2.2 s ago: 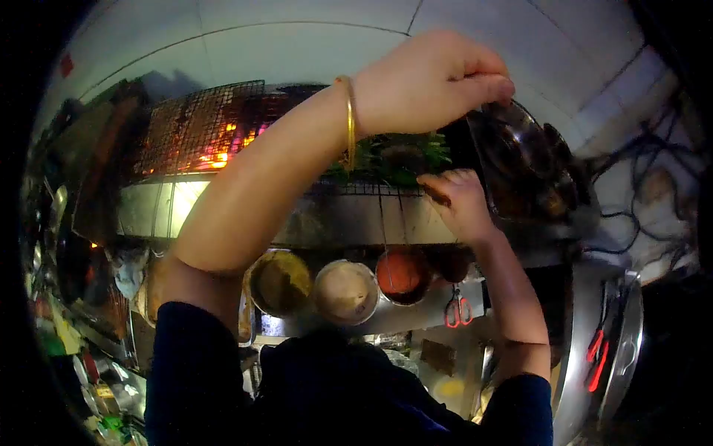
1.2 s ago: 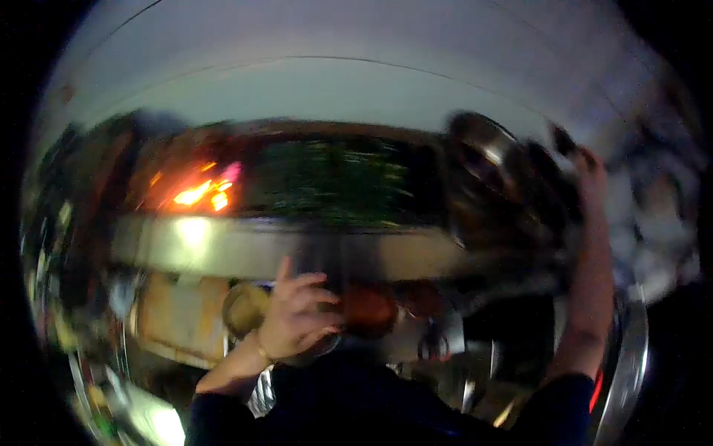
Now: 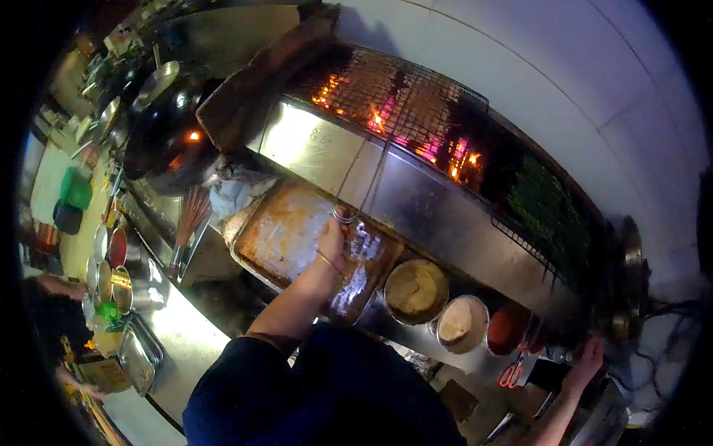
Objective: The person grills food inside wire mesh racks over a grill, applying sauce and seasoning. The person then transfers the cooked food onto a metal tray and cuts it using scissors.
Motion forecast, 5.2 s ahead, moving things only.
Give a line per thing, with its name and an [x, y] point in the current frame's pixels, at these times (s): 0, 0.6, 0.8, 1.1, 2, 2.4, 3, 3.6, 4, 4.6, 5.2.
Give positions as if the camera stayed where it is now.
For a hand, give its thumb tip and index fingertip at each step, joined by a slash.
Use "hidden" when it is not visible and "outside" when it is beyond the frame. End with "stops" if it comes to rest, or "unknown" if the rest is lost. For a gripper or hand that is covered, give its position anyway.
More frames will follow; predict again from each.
wire mesh grill rack for mushrooms: [403, 103] [402, 104] [416, 110] [427, 98] [381, 99] [376, 103] [385, 102] stops
grilled enoki mushrooms: [396, 98] [394, 98] [414, 104] [419, 94] [379, 94] [377, 98] [386, 99] stops
left hand: [335, 210]/[343, 225] [321, 200]/[326, 211] [324, 155]/[315, 151] [353, 163]/[345, 130] [342, 167]/[364, 163] [325, 155]/[348, 153] [331, 198]/[327, 164] [336, 197]/[330, 162] [334, 196]/[329, 162] [309, 251]/[308, 235] [161, 408]/[156, 406]
right hand: [593, 339]/[591, 333] [568, 375]/[564, 370] [566, 375]/[563, 369] [563, 365]/[557, 359] [531, 388]/[534, 377] [494, 376]/[496, 368] [466, 296]/[497, 276] [463, 291]/[493, 269] [463, 293]/[492, 270] [462, 298]/[477, 278] [260, 392]/[244, 382]

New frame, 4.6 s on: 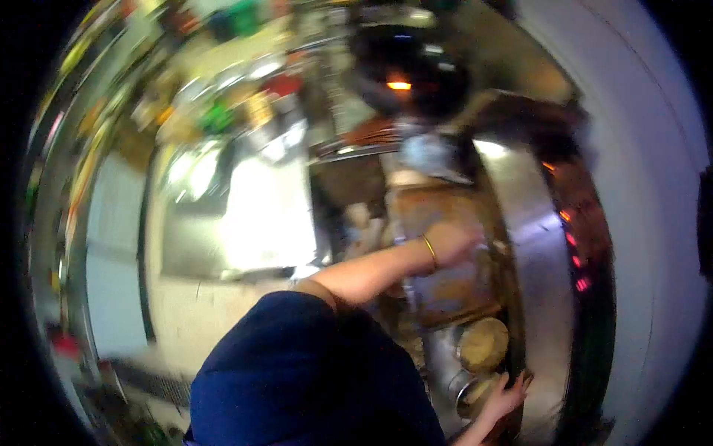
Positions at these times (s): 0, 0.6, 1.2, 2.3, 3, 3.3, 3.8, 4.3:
wire mesh grill rack for mushrooms: [582, 217] [582, 217] [582, 217] [582, 217] [582, 217] [582, 217] [595, 218] [594, 376]
rectangular steel tray: [195, 173] [195, 173] [200, 156] [314, 196] [486, 426] [498, 445] outside outside
grilled enoki mushrooms: [582, 212] [582, 212] [582, 212] [582, 212] [582, 212] [582, 212] [592, 214] [594, 370]
left hand: [468, 250]/[479, 239] [166, 212]/[161, 205] [178, 161]/[185, 164] [163, 178]/[148, 169] [445, 384]/[437, 378] [506, 398]/[522, 385] [560, 238]/[565, 238] [542, 411]/[554, 402]
right hand: [505, 376]/[525, 372] [303, 304]/[302, 284] [220, 156]/[226, 166] [329, 282]/[340, 284] outside outside outside outside

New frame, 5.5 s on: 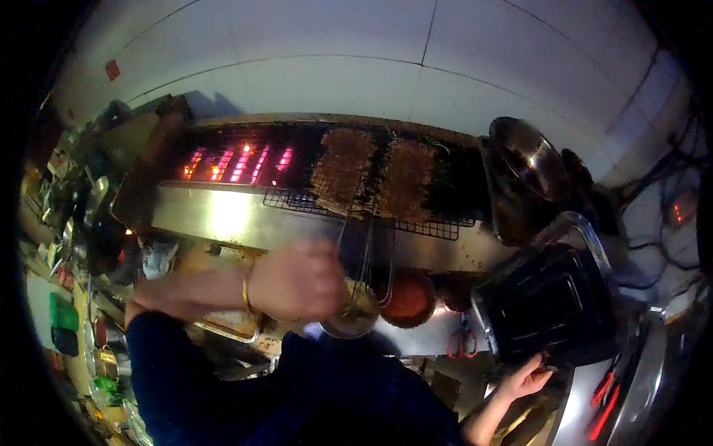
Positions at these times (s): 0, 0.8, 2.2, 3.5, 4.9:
wire mesh grill rack for mushrooms: [373, 176] [367, 100] [394, 205] [346, 71] [205, 190]
wire mesh grill rack with green chives: [443, 190] [443, 190] [443, 190] [443, 190] [366, 165]
rectangular steel tray: [544, 299] hidden [397, 200] [359, 62] [202, 179]
grilled enoki mushrooms: [373, 175] [373, 175] hidden [350, 58] [232, 174]
left hand: [327, 294]/[335, 284] outside [379, 301]/[385, 260] [271, 170]/[274, 156] [189, 268]/[199, 246]
right hand: [537, 358]/[549, 352] [409, 126]/[401, 121] [451, 279]/[453, 267] [399, 290]/[390, 279] [454, 259]/[442, 251]

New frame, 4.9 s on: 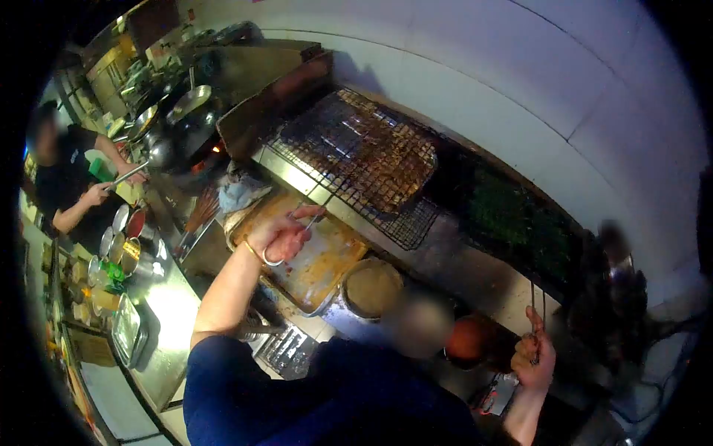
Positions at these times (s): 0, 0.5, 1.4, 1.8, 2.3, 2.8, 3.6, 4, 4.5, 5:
wire mesh grill rack for mushrooms: [356, 162] [344, 199] [522, 165] [534, 177] [537, 227] [564, 212] [580, 192] [580, 209] [501, 260] hidden
wire mesh grill rack with green chives: [518, 221] [544, 205] [527, 248] [527, 248] [527, 248] [527, 248] [527, 248] [527, 248] hidden hidden
rectangular steel tray: [362, 151] [347, 192] [514, 160] [526, 177] [541, 229] [535, 229] [548, 253] [531, 274] [377, 318] [159, 304]
grilled enoki mushrooms: [377, 156] [356, 193] [518, 160] [531, 177] [540, 228] [540, 231] [552, 256] [535, 274] [389, 306] [176, 290]
left hand: [299, 227]/[317, 210] [272, 275]/[284, 241] [503, 249]/[524, 228] [528, 273]/[540, 258] [520, 299]/[523, 302] [476, 196]/[481, 198] [511, 259]/[512, 262] [472, 277]/[472, 278] [305, 346]/[316, 335] [168, 340]/[171, 338]
right hand: [541, 330]/[532, 318] [532, 299]/[534, 280] [553, 351]/[554, 340] [543, 358]/[550, 349] [502, 345]/[510, 342] [614, 258]/[614, 254] [653, 155]/[645, 162] [648, 172]/[643, 178] [583, 298]/[584, 297] [311, 362]/[308, 347]

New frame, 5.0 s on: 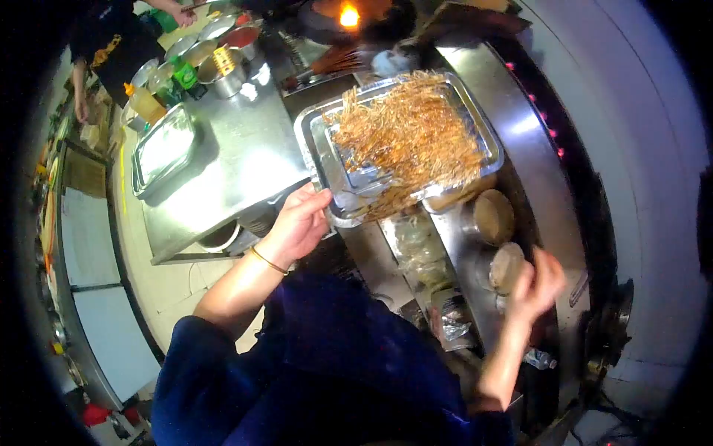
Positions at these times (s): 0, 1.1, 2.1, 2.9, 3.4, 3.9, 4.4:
rectangular steel tray: [399, 147] [255, 131] [242, 152] [246, 150] [252, 165] [253, 168] [261, 156]
grilled enoki mushrooms: [407, 139] [251, 124] [243, 148] [247, 147] [252, 168] [256, 173] [262, 155]
left hand: [330, 190]/[334, 188] [227, 192]/[230, 185] [210, 191]/[213, 190] [211, 190]/[213, 192] [209, 199]/[217, 198] [213, 198]/[220, 200] [206, 182]/[212, 185]
right hand: [526, 264]/[536, 253] [246, 172]/[244, 153] [274, 157]/[270, 139] [271, 168]/[275, 170] [253, 125]/[271, 107] [219, 124]/[234, 108] [332, 155]/[341, 149]

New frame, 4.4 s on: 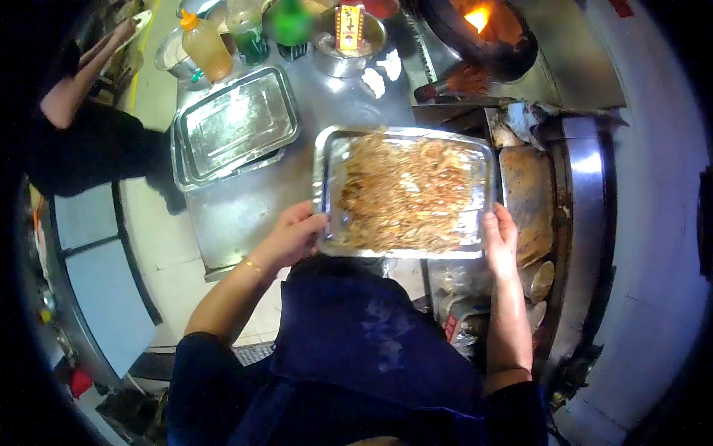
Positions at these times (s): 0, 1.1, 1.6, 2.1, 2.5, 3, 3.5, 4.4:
rectangular steel tray: [403, 192] [377, 180] [369, 179] [373, 171] stops
grilled enoki mushrooms: [405, 192] [375, 180] [368, 179] [370, 172] stops
left hand: [323, 214]/[328, 217] [311, 193]/[318, 198] [314, 199]/[318, 197] [307, 213]/[302, 193] [321, 214]/[310, 192] [574, 331]/[581, 327] [589, 352]/[592, 348] [589, 348]/[590, 347]
right hand: [485, 215]/[486, 205] [454, 205]/[449, 199] [440, 195]/[441, 191] [433, 170]/[446, 142] [501, 247]/[516, 233] [580, 354]/[584, 353] [584, 356]/[590, 354] [595, 348]/[597, 335]

